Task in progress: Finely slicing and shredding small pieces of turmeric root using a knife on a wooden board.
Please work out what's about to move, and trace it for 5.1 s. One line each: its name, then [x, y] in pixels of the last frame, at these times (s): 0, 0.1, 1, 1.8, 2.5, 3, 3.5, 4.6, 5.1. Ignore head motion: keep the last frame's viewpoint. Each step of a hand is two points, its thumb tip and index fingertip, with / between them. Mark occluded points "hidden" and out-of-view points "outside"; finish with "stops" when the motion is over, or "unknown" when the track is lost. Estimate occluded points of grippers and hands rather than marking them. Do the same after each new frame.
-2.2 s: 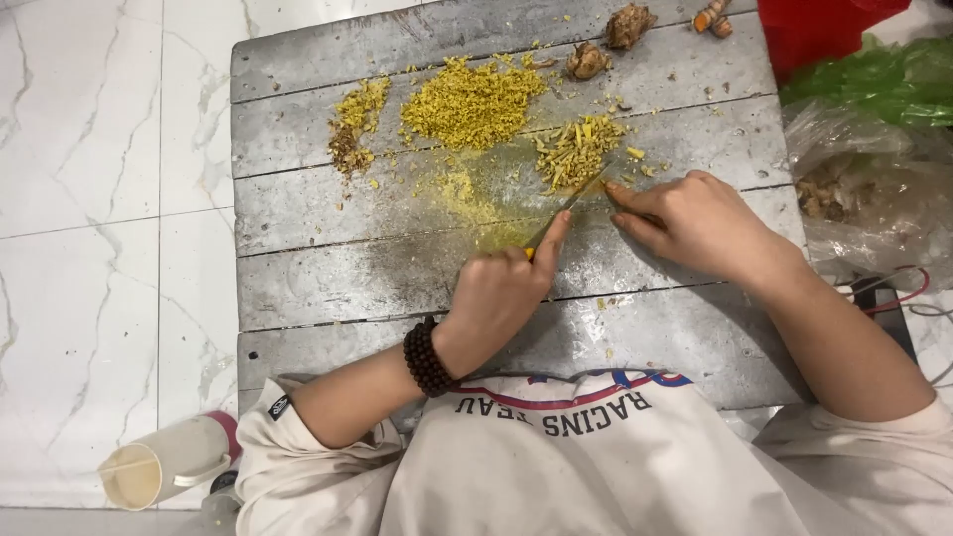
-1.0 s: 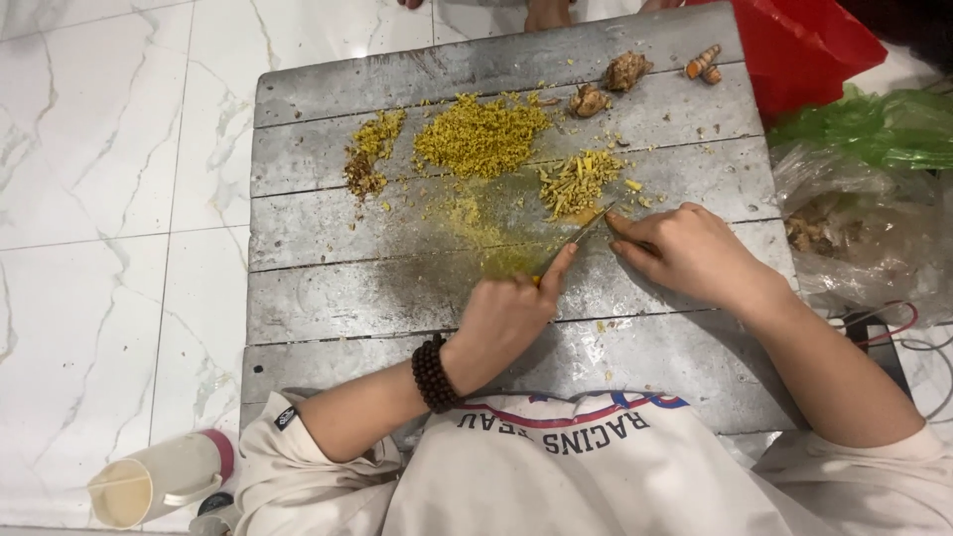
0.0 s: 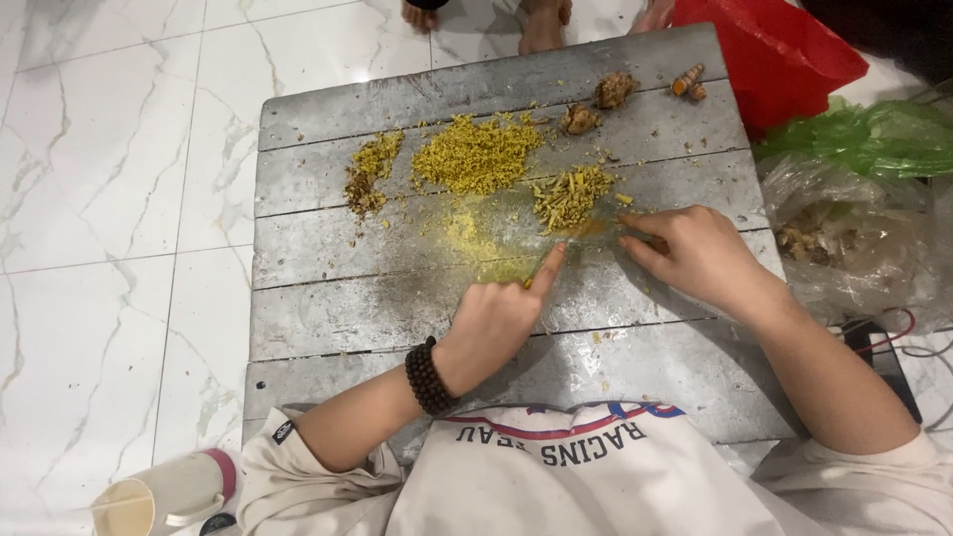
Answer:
knife with yellow handle: [558, 250] [563, 247] [574, 246] [576, 246] [576, 247] [570, 242] [577, 228] [562, 228] [577, 232]
left hand: [526, 288]/[559, 252] [529, 288]/[562, 250] [531, 292]/[569, 245] [531, 294]/[572, 246] [536, 292]/[570, 246] [530, 284]/[571, 238] [533, 284]/[575, 229] [535, 281]/[563, 225] [535, 283]/[577, 235]
right hand: [630, 247]/[625, 227] [631, 247]/[625, 229] [614, 254]/[613, 252] [615, 252]/[635, 273] [622, 250]/[620, 250] [617, 251]/[610, 235] [634, 199]/[638, 184] [618, 217]/[615, 203] [625, 222]/[619, 216]

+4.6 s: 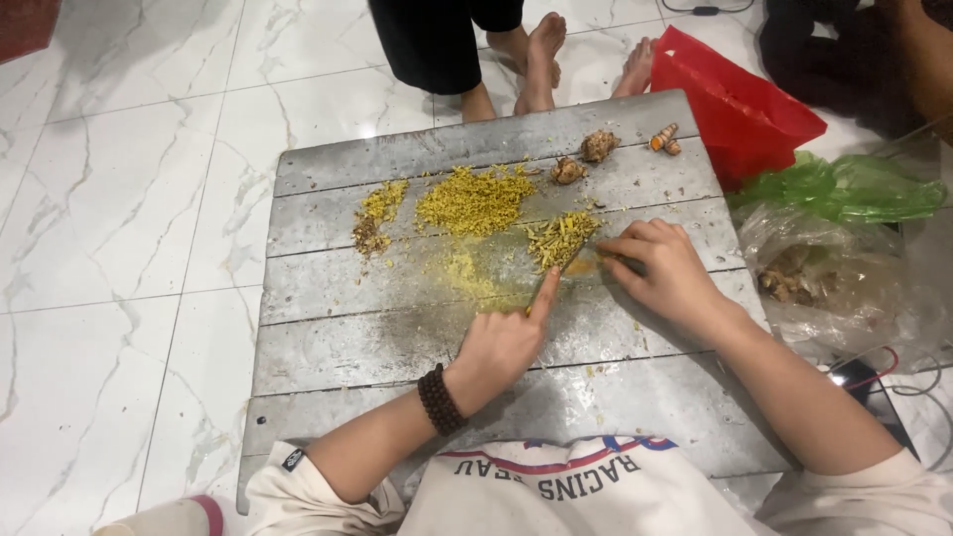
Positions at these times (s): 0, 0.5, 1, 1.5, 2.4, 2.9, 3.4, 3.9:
knife with yellow handle: [555, 274] [569, 278] [565, 276] [570, 278] [564, 273] [573, 277] stops

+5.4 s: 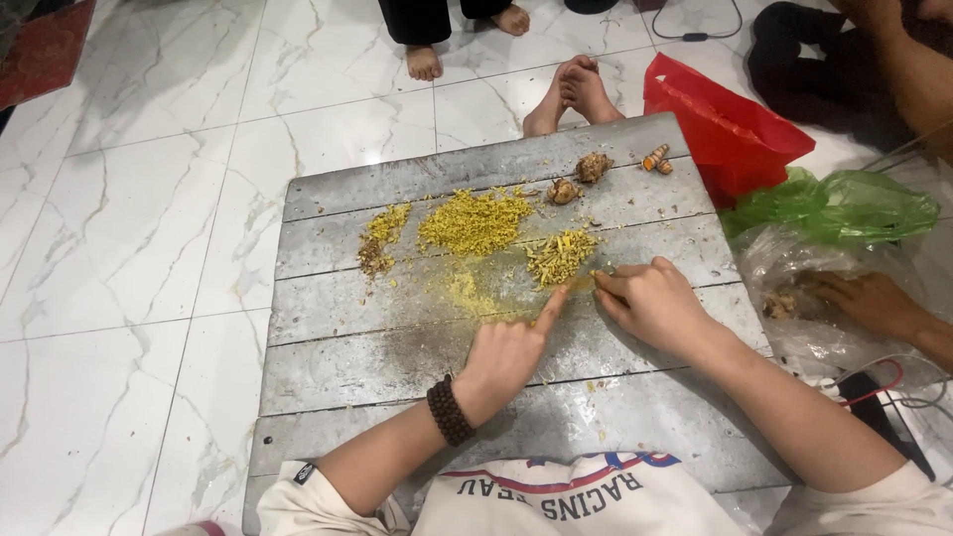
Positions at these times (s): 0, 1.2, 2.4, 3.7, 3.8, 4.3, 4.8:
knife with yellow handle: [563, 289] [568, 290] [569, 287] [566, 283] [566, 282] [512, 264] [484, 276]
left hand: [530, 333]/[562, 291] [537, 330]/[565, 290] [538, 330]/[570, 288] [533, 332]/[567, 282] [533, 331]/[566, 282] [506, 301]/[503, 257] [481, 297]/[477, 249]
right hand: [603, 297]/[599, 284] [596, 298]/[594, 283] [615, 273]/[615, 262] [606, 280]/[599, 270] [610, 279]/[600, 269] [575, 267]/[563, 240] [594, 264]/[585, 249]

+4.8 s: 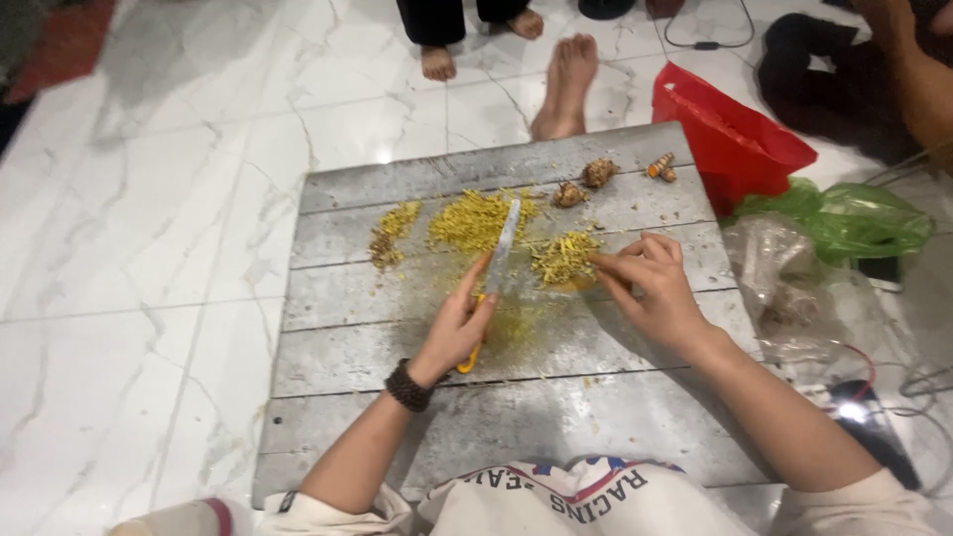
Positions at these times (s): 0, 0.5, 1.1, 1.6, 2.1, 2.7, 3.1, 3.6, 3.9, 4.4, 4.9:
knife with yellow handle: [493, 280] [496, 276] [493, 296] [469, 291] [571, 304] [572, 299] [565, 293] [575, 308] [556, 304] stops
small turmeric slice: hidden hidden hidden [578, 271] [648, 253] [607, 280] [602, 286] stops
left hand: [489, 299]/[487, 254] [483, 314]/[488, 271] [483, 309]/[498, 296] [469, 303]/[475, 292] [543, 343]/[570, 305] [549, 339]/[567, 300] [538, 339]/[562, 296] [539, 348]/[577, 309] [525, 349]/[557, 305] stops
right hand: [599, 274]/[591, 259] [657, 223]/[665, 201] [575, 257]/[572, 249] [582, 277]/[578, 273] [655, 252]/[656, 251] [611, 288]/[611, 283] [610, 301]/[606, 289] [610, 310]/[606, 299] [608, 309]/[603, 299] [608, 307]/[603, 297] [610, 299]/[602, 293]

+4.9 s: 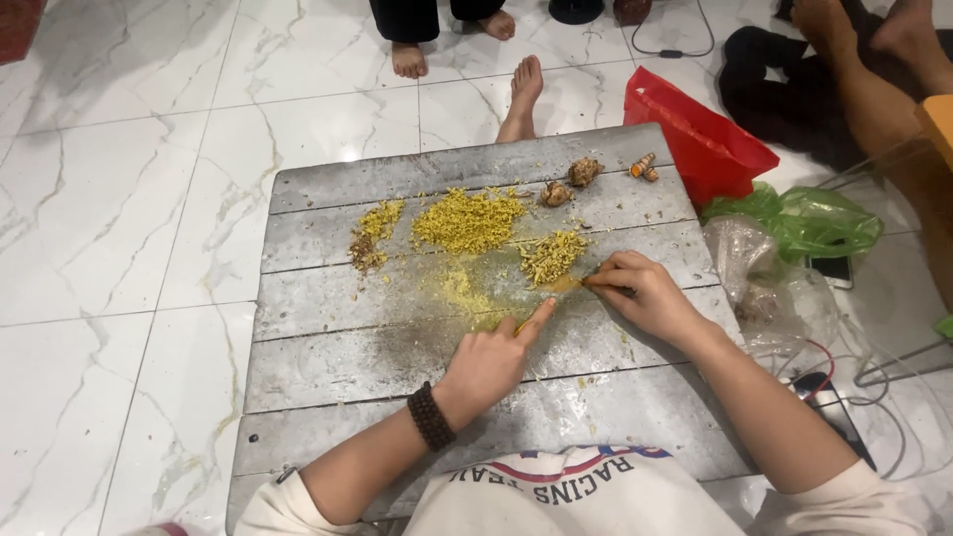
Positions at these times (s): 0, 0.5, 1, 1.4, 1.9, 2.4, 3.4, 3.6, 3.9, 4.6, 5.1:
knife with yellow handle: [554, 299] [556, 301] [560, 302] [559, 301] [558, 302] [552, 299] [553, 298] [551, 299] [552, 298] [496, 262] [499, 263]
left hand: [517, 342]/[553, 299] [520, 338]/[554, 301] [522, 341]/[557, 300] [522, 338]/[555, 299] [519, 339]/[556, 301] [516, 339]/[552, 296] [516, 339]/[552, 297] [516, 340]/[550, 297] [517, 338]/[551, 295] [489, 284]/[488, 252] [488, 287]/[490, 256]
right hand: [599, 292]/[591, 286] [597, 291]/[592, 286] [594, 297]/[591, 288] [592, 312]/[588, 290] [589, 312]/[586, 294] [585, 316]/[583, 288] [585, 315]/[585, 288] [584, 315]/[582, 287] [585, 315]/[585, 292] [567, 269]/[564, 263] [543, 259]/[543, 255]

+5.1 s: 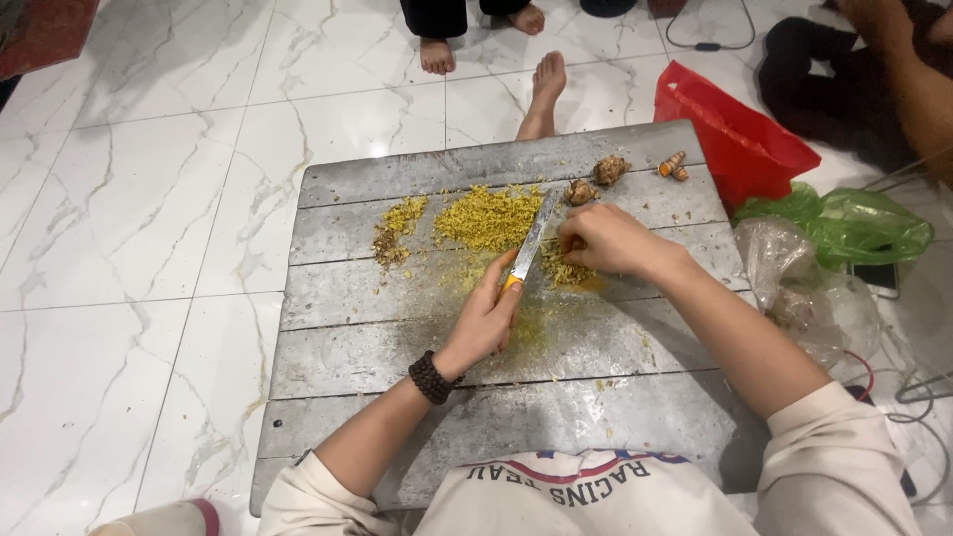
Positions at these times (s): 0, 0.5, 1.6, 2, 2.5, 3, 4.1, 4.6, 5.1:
knife with yellow handle: [524, 262] [523, 265] [528, 267] [571, 299] [562, 283] [570, 295] [573, 301] [574, 300] [580, 305]
small turmeric slice: hidden hidden hidden [621, 286] [600, 278] [603, 279] stops
left hand: [512, 286]/[516, 254] [515, 287]/[516, 252] [518, 291]/[522, 255] [543, 331]/[568, 300] [535, 326]/[560, 285] [533, 334]/[570, 291] [535, 341]/[574, 301] [538, 340]/[574, 297] [538, 343]/[579, 305]
right hand: [569, 259]/[569, 256] [570, 252]/[563, 247] [579, 243]/[569, 237] [630, 296]/[627, 291] [604, 287]/[602, 281] [608, 294]/[605, 282] [614, 301]/[611, 285] [617, 308]/[613, 295] [616, 309]/[611, 289]

